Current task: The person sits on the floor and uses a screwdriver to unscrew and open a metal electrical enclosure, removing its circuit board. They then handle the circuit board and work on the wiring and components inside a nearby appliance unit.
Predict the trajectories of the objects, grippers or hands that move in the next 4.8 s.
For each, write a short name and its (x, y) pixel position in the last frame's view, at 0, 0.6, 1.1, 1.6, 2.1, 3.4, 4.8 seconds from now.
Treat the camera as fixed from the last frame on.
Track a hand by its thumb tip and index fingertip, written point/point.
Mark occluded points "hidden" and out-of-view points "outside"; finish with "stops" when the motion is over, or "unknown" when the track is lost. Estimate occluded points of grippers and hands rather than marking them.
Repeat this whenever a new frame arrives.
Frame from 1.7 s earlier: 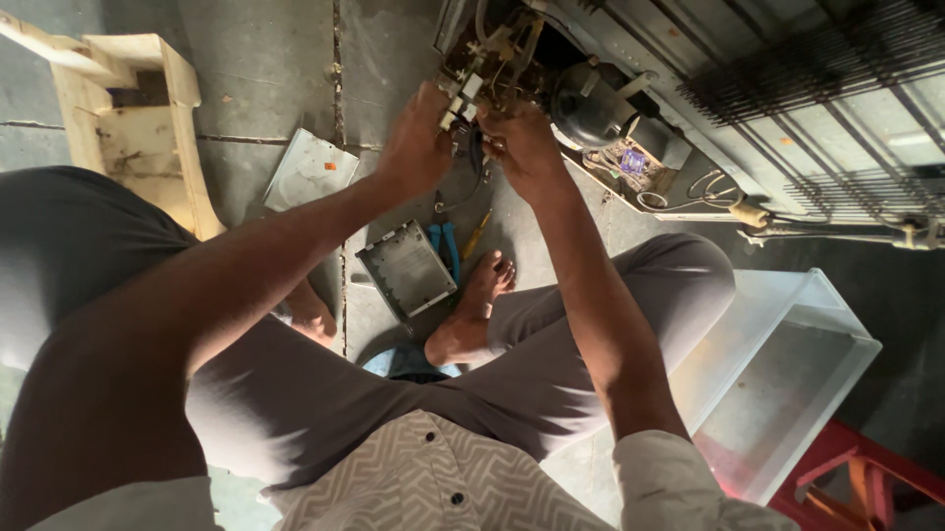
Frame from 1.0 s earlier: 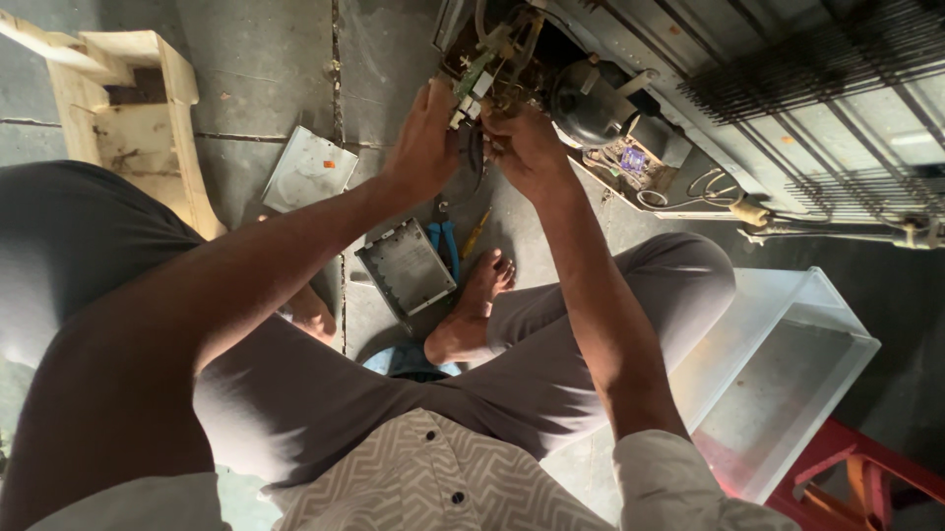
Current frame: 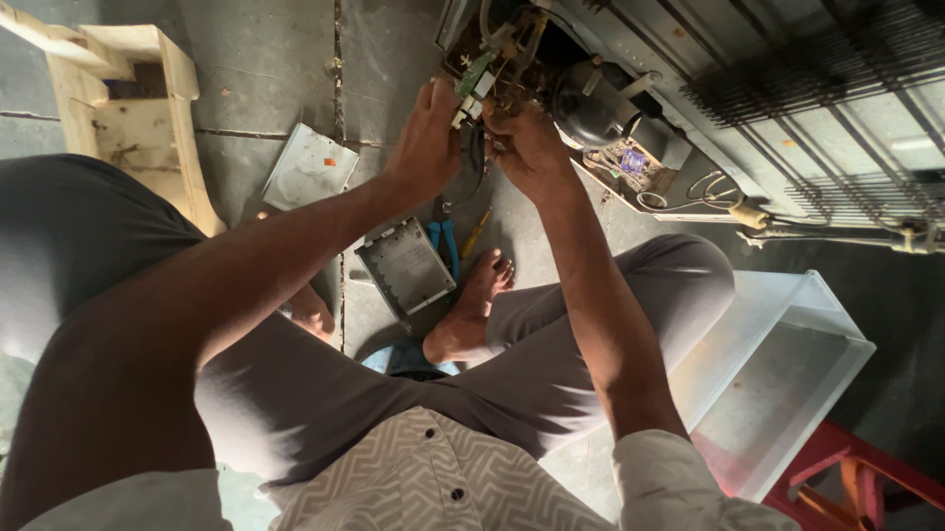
green circuit board: (474, 84) (474, 84) (472, 82) (472, 82) (460, 88) stops
black cable with white connector: (477, 145) (477, 145) (478, 146) (477, 148) (477, 122) stops
left hand: (446, 131)/(453, 88) (448, 129)/(450, 89) (451, 131)/(451, 91) (457, 135)/(453, 100) (457, 114)/(445, 83) (456, 111)/(445, 91) (447, 123)/(438, 98)
right hand: (482, 110)/(484, 96) (480, 109)/(483, 101) (473, 121)/(479, 104) (471, 118)/(476, 110) (463, 116)/(473, 91) (457, 114)/(464, 94) (456, 121)/(459, 97)

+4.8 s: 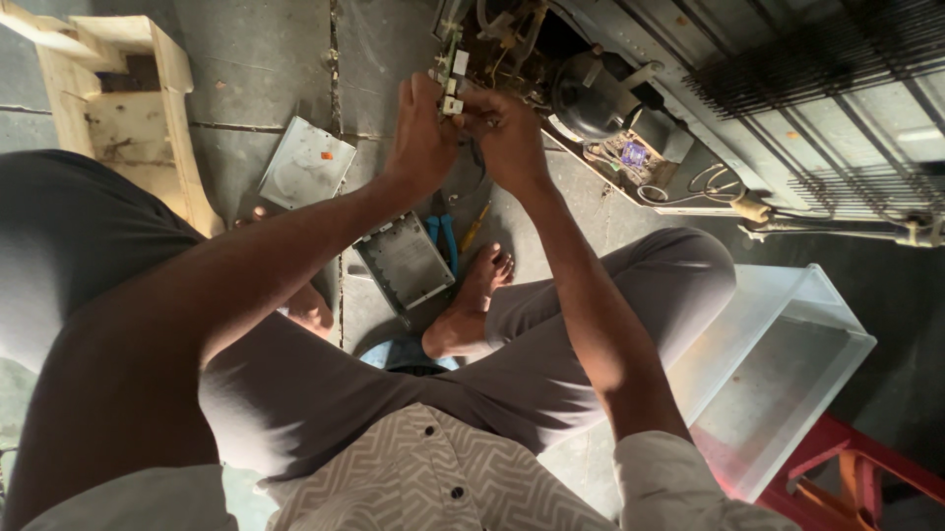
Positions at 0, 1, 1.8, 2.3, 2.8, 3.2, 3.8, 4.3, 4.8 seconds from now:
green circuit board: (452, 80) (473, 83) (461, 94) (460, 92) (463, 88) stops
black cable with white connector: (471, 115) (473, 125) (472, 130) (476, 129) (469, 130) stops
left hand: (445, 116)/(436, 90) (458, 109)/(463, 78) (439, 111)/(465, 83) (450, 99)/(471, 79) (463, 97)/(465, 73) (461, 97)/(465, 69) (451, 102)/(454, 84) (457, 104)/(457, 101) (461, 103)/(453, 101)
right hand: (455, 113)/(457, 89) (466, 94)/(468, 76) (474, 99)/(472, 90) (476, 99)/(479, 84) (472, 102)/(477, 87) (471, 102)/(477, 89) (469, 104)/(477, 99) (466, 107)/(473, 98) (466, 113)/(471, 103)

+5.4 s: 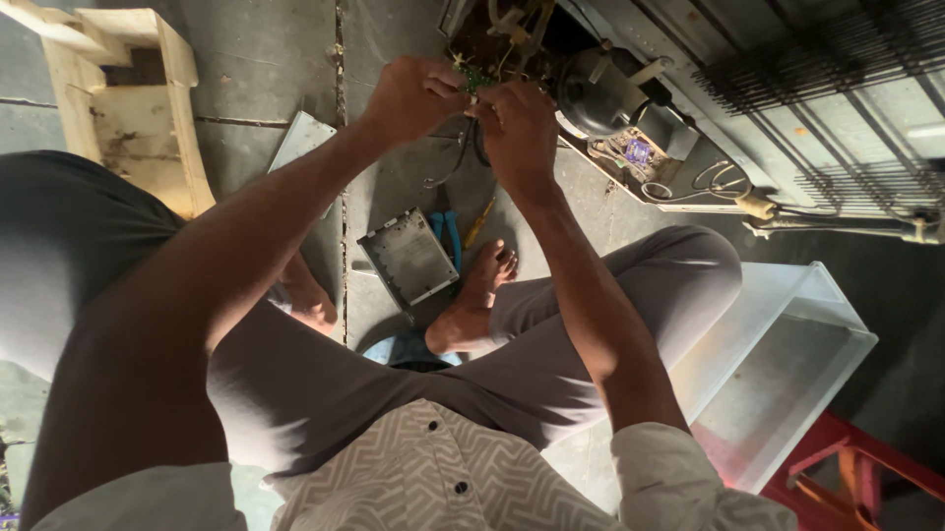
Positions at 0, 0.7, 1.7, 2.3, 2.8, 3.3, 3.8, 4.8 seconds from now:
green circuit board: (474, 81) (472, 84) (421, 122) (418, 152) (419, 148) (425, 146) (421, 125) (435, 145)
black cable with white connector: (477, 133) (478, 130) (453, 126) (456, 144) (460, 139) (466, 138) (475, 154) (499, 158)
left hand: (468, 95)/(466, 86) (460, 102)/(469, 84) (422, 100)/(406, 110) (443, 168)/(451, 166) (422, 157)/(423, 162) (386, 121)/(403, 132) (418, 130)/(416, 122) (450, 164)/(441, 156)
right hand: (477, 108)/(483, 99) (483, 101)/(484, 93) (407, 153)/(422, 151) (438, 165)/(443, 167) (430, 168)/(431, 175) (479, 180)/(466, 169) (476, 176)/(463, 152) (507, 170)/(501, 156)

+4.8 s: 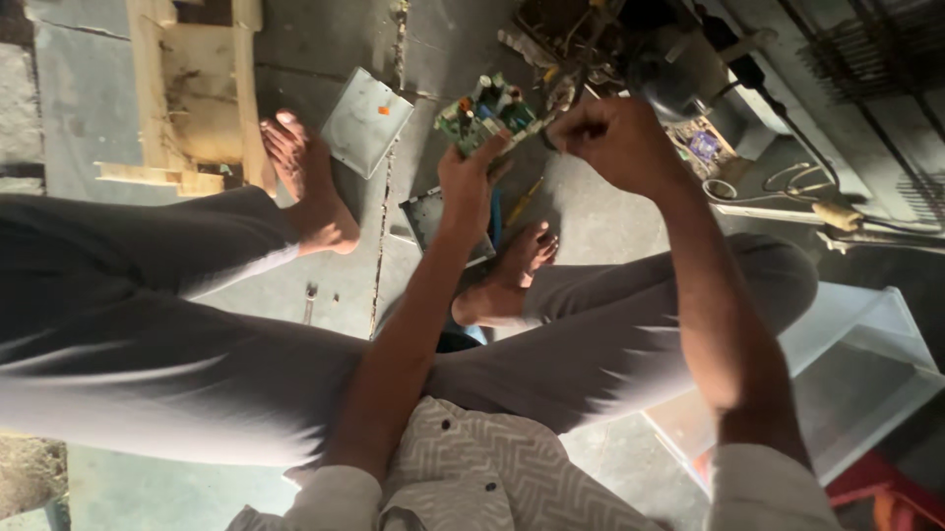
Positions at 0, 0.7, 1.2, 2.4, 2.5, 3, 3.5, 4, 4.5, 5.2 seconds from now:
green circuit board: (487, 115) (503, 110) (504, 112) (496, 111) (497, 110) (513, 113) (524, 119) (523, 125) (512, 114) (509, 103)
black cable with white connector: (552, 136) (552, 138) (545, 126) (526, 111) (528, 109) (595, 69) (567, 89) (556, 96) (611, 54) (536, 148)
left hand: (500, 137)/(492, 128) (503, 125)/(509, 120) (520, 137)/(519, 122) (514, 127)/(493, 124) (516, 131)/(494, 125) (511, 149)/(497, 139) (518, 160)/(502, 144) (523, 172)/(506, 142) (500, 138)/(493, 112) (496, 130)/(497, 109)
right hand: (560, 149)/(555, 133) (556, 128)/(564, 110) (538, 125)/(558, 98) (516, 123)/(530, 104) (518, 122)/(526, 103) (579, 75)/(590, 65) (547, 94)/(558, 80) (542, 98)/(554, 86) (608, 74)/(611, 56) (529, 159)/(529, 144)

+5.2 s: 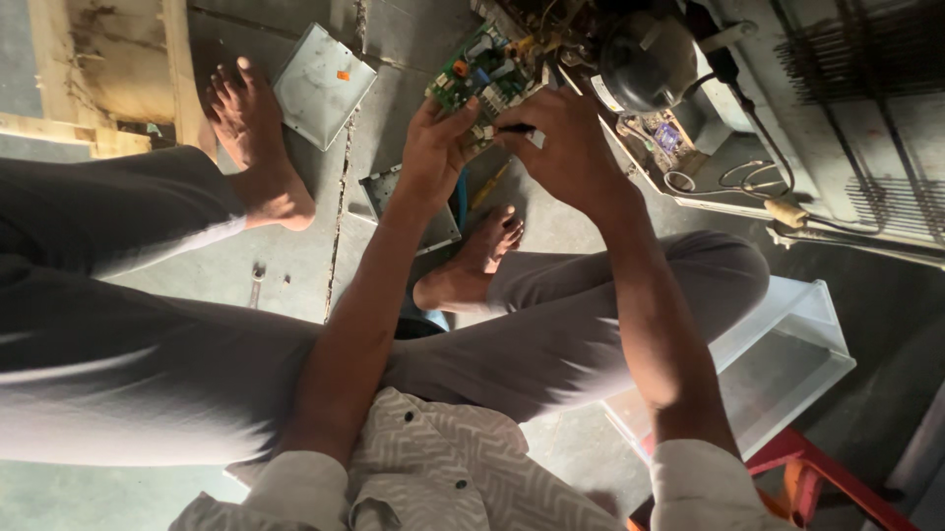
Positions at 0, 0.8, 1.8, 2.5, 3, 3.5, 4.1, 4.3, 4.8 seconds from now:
black cable with white connector: (508, 130) (544, 102) (531, 122) (521, 100) (514, 106) (506, 100) (512, 94) (537, 82) (519, 86)
left hand: (467, 107)/(468, 85) (455, 96)/(463, 84) (445, 94)/(462, 90) (496, 124)/(488, 107) (503, 129)/(482, 109) (495, 120)/(476, 97) (501, 118)/(478, 89) stops
right hand: (501, 141)/(501, 124) (533, 115)/(533, 98) (531, 122)/(517, 119) (506, 106)/(510, 91) (501, 110)/(501, 94) (497, 102)/(500, 93) (520, 103)/(504, 85) (548, 94)/(534, 92) (540, 85)/(518, 84)

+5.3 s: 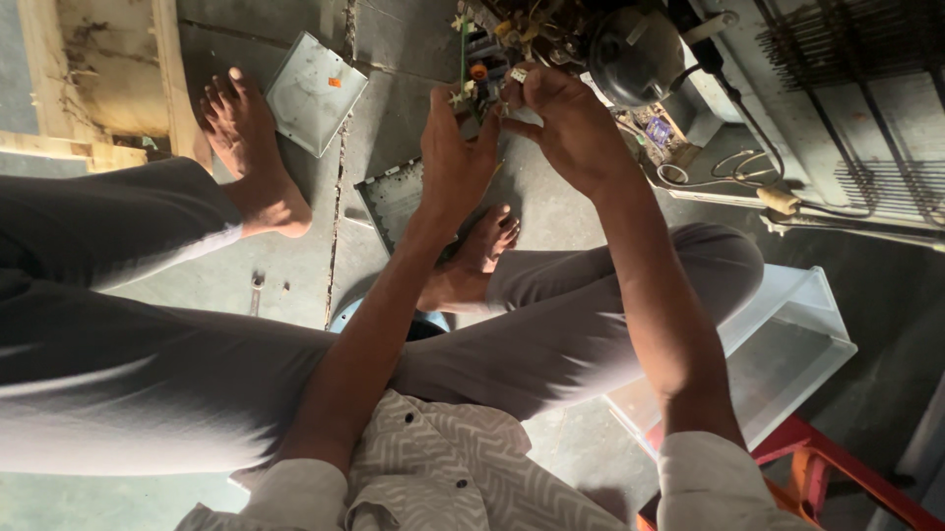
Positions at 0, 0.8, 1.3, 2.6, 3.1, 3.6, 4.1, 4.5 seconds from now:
green circuit board: (480, 68) (473, 81) (475, 80) (476, 95) (475, 92) (472, 71) (466, 90) (469, 97)
black cable with white connector: (521, 77) (571, 62) (574, 57) (555, 72) hidden hidden hidden hidden
left hand: (495, 108)/(469, 88) (461, 101)/(455, 82) (457, 102)/(458, 80) (462, 104)/(457, 83) (457, 118)/(455, 121) (456, 11)/(458, 17) (457, 103)/(459, 112) (473, 121)/(466, 106)
right hand: (535, 80)/(519, 92) (595, 54)/(569, 70) (596, 47)/(562, 66) (574, 71)/(563, 74) (554, 78)/(541, 74) (534, 25)/(532, 48) (532, 76)/(525, 70) (526, 85)/(514, 89)

